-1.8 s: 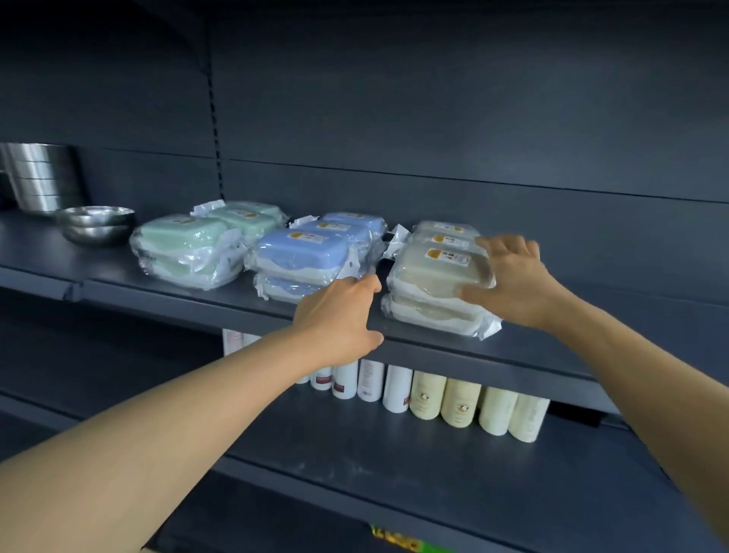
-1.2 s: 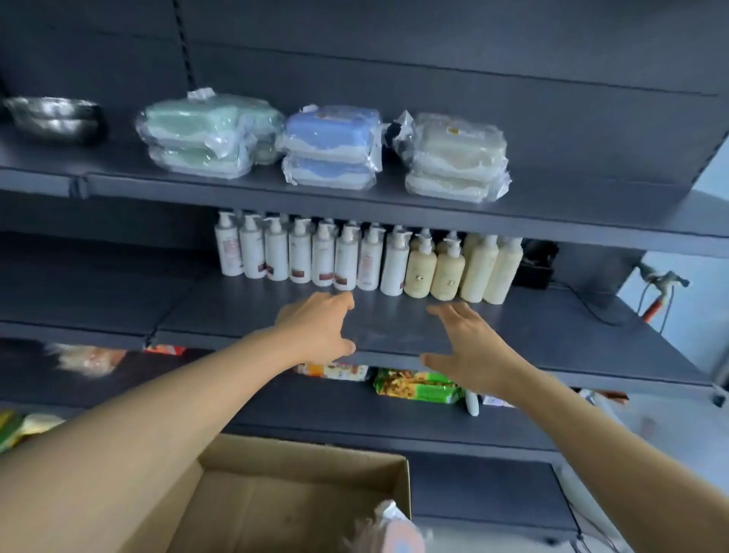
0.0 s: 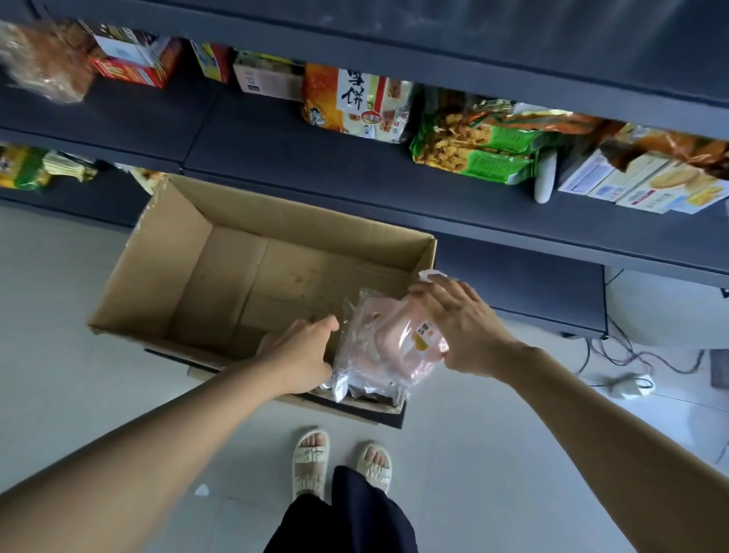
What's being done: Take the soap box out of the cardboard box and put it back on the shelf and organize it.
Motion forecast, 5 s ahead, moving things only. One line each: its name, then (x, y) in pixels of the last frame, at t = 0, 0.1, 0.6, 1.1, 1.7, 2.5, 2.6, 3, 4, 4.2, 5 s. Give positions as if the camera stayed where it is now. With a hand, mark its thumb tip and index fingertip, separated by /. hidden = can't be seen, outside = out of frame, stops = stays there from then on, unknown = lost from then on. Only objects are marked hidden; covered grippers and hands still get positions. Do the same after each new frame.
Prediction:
pink soap box in plastic wrap: (410, 339) (441, 329) (498, 336) (573, 263) hidden hidden hidden hidden outside stops
pink soap box in plastic wrap: (367, 345) (367, 345) (392, 332) (397, 267) hidden hidden hidden hidden hidden hidden hidden
left hand: (325, 360)/(338, 323) (343, 358)/(352, 321) (411, 362)/(368, 300) (386, 303)/(370, 222) unknown
right hand: (440, 357)/(412, 296) (467, 351)/(451, 286) (502, 367)/(514, 308) (564, 307)/(599, 219) unknown

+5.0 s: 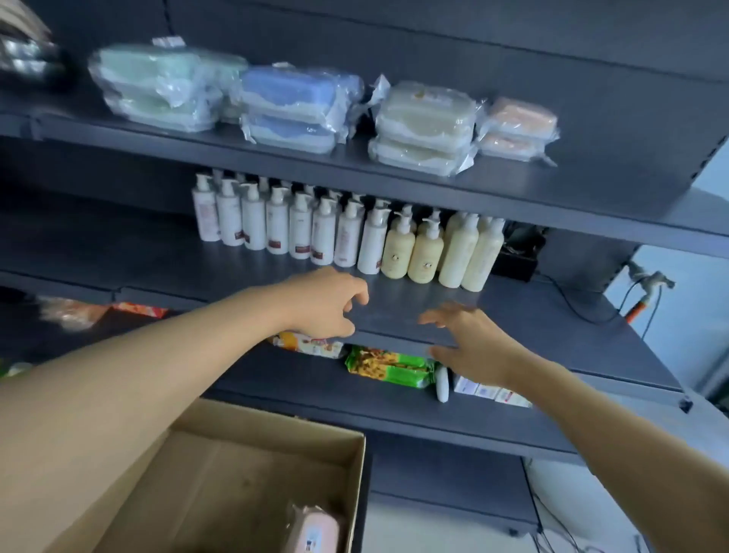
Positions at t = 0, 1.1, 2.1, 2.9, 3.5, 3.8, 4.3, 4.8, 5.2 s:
pink soap box in plastic wrap: (314, 532) outside (370, 471) (497, 281) (621, 139) (552, 141) (543, 160) stops
pink soap box in plastic wrap: hidden hidden (305, 526) (358, 303) (508, 164) (532, 153) (580, 124) (554, 125) (564, 120)
left hand: (352, 325)/(366, 300) outside/(257, 552) (307, 551)/(282, 513) (352, 333)/(342, 254) (496, 194)/(481, 115) (520, 178)/(506, 122) (569, 144)/(560, 93) (541, 133)/(556, 107) (533, 125)/(547, 91)
right hand: (426, 345)/(415, 314) outside/(285, 538) (386, 497)/(383, 446) (490, 308)/(517, 247) (612, 166)/(642, 112) (554, 161)/(562, 122) (578, 136)/(576, 117) (613, 148)/(616, 125) (597, 149)/(604, 121)

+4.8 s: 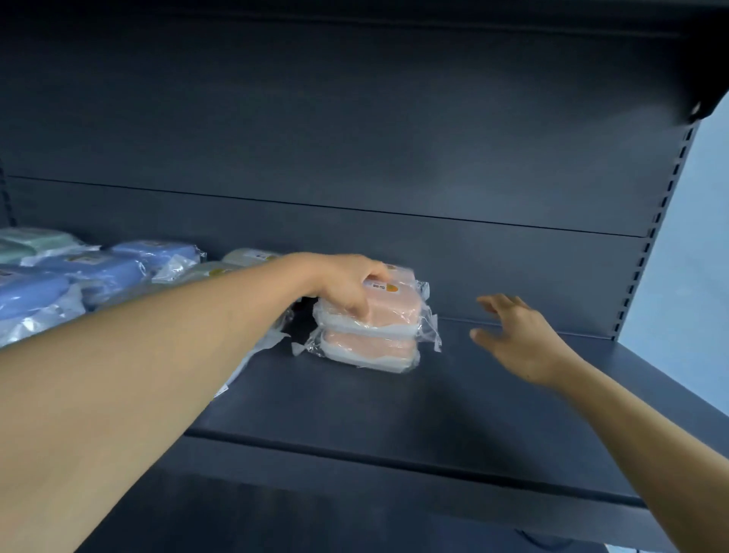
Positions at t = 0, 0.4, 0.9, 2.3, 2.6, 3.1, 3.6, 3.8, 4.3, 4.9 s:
left hand: (366, 314)/(394, 276) (338, 313)/(361, 266) (99, 535)/(157, 456) outside outside outside outside outside outside outside
right hand: (471, 326)/(476, 293) (433, 339)/(443, 297) (212, 501)/(248, 418) outside outside outside outside outside outside outside

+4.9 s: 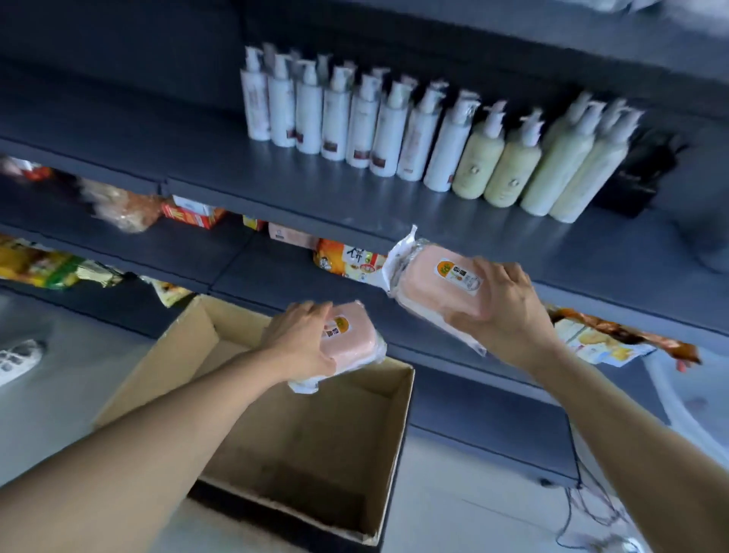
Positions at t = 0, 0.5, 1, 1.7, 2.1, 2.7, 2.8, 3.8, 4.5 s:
pink soap box in plastic wrap: (442, 285) outside outside outside outside outside outside outside outside
pink soap box in plastic wrap: (345, 340) (508, 117) outside outside outside outside outside outside outside
left hand: (332, 359)/(333, 298) (496, 147)/(496, 52) outside outside outside outside outside outside outside
right hand: (446, 312)/(468, 260) outside outside outside outside outside outside outside outside

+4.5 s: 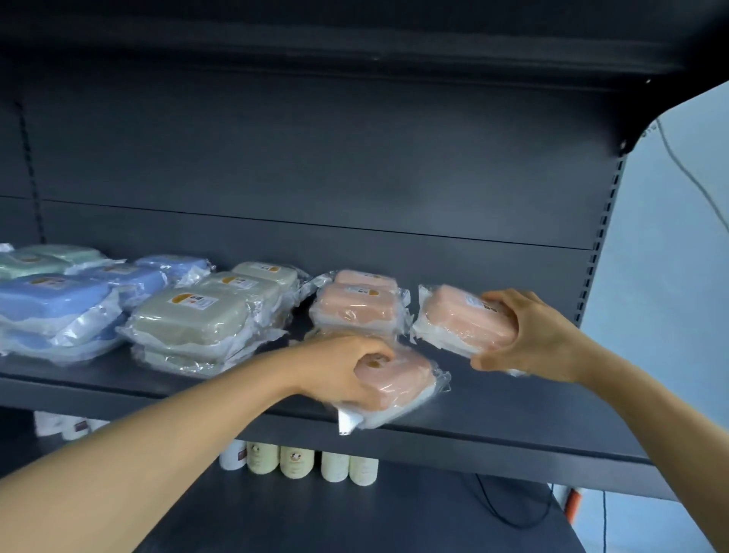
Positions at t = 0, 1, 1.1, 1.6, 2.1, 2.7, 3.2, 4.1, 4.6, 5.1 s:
pink soap box in plastic wrap: (355, 332) (355, 332) (355, 332) (355, 332) (355, 332) (355, 332) (355, 332) (355, 332) (360, 340) (367, 344)
pink soap box in plastic wrap: (359, 306) (359, 306) (359, 306) (359, 306) (359, 306) (359, 306) (359, 306) (366, 305) (367, 303) (404, 281)
pink soap box in plastic wrap: (393, 382) (477, 395) (477, 395) (477, 395) (477, 395) (475, 404) (507, 398) (526, 405) stops
pink soap box in plastic wrap: (467, 322) (567, 335) (561, 331) (506, 346) (512, 369) (459, 348) (511, 347) (455, 319) stops
left hand: (391, 403)/(403, 356) (488, 310)/(503, 289) (484, 314)/(503, 303) (455, 341)/(451, 337) (441, 371)/(459, 360) (423, 374)/(430, 324) (466, 387)/(457, 350) (324, 325)/(332, 276) (315, 353)/(314, 316) (314, 357)/(320, 352)
right hand: (471, 361)/(475, 295) (568, 389)/(558, 292) (563, 386)/(551, 289) (553, 370)/(511, 302) (480, 335)/(509, 343) (486, 376)/(464, 324) (547, 397)/(501, 319) (401, 329)/(397, 285) (370, 330)/(379, 277) (400, 310)/(412, 264)

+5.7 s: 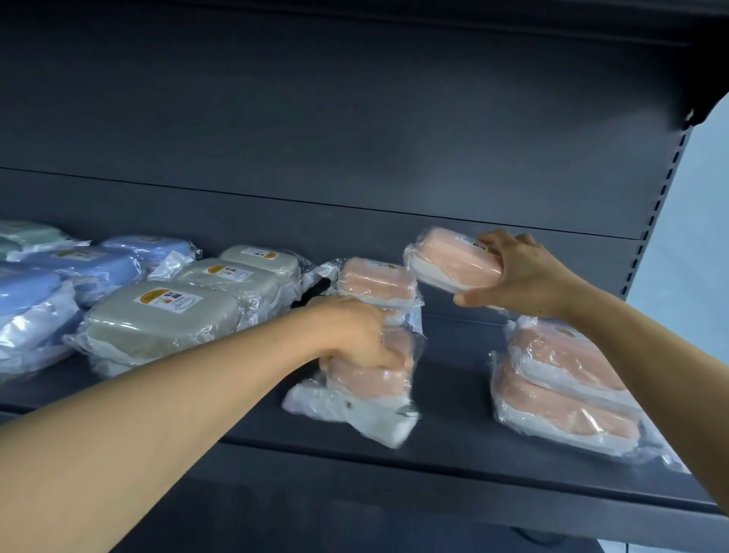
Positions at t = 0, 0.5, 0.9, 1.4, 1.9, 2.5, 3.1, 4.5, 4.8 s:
pink soap box in plastic wrap: (377, 282) (377, 282) (377, 282) (377, 282) (377, 282) (364, 275) (400, 221) (391, 229) (374, 243)
pink soap box in plastic wrap: (370, 371) (383, 362) (373, 353) (369, 364) stops
pink soap box in plastic wrap: (458, 262) (448, 263) (392, 298) (376, 317) stops
left hand: (406, 356)/(370, 348) (361, 389)/(398, 329) (340, 341)/(324, 280) (326, 336)/(336, 274) (320, 333)/(324, 289) (310, 268)/(330, 231) (344, 236)/(327, 210) (413, 162)/(429, 161) (355, 231)/(371, 206)
right hand: (452, 298)/(473, 239) (443, 292)/(464, 240) (393, 318)/(402, 270) (379, 357)/(386, 285) (379, 349)/(388, 271) (375, 297)/(368, 255) (391, 234)/(411, 190) (403, 220)/(412, 230) (389, 232)/(395, 241)

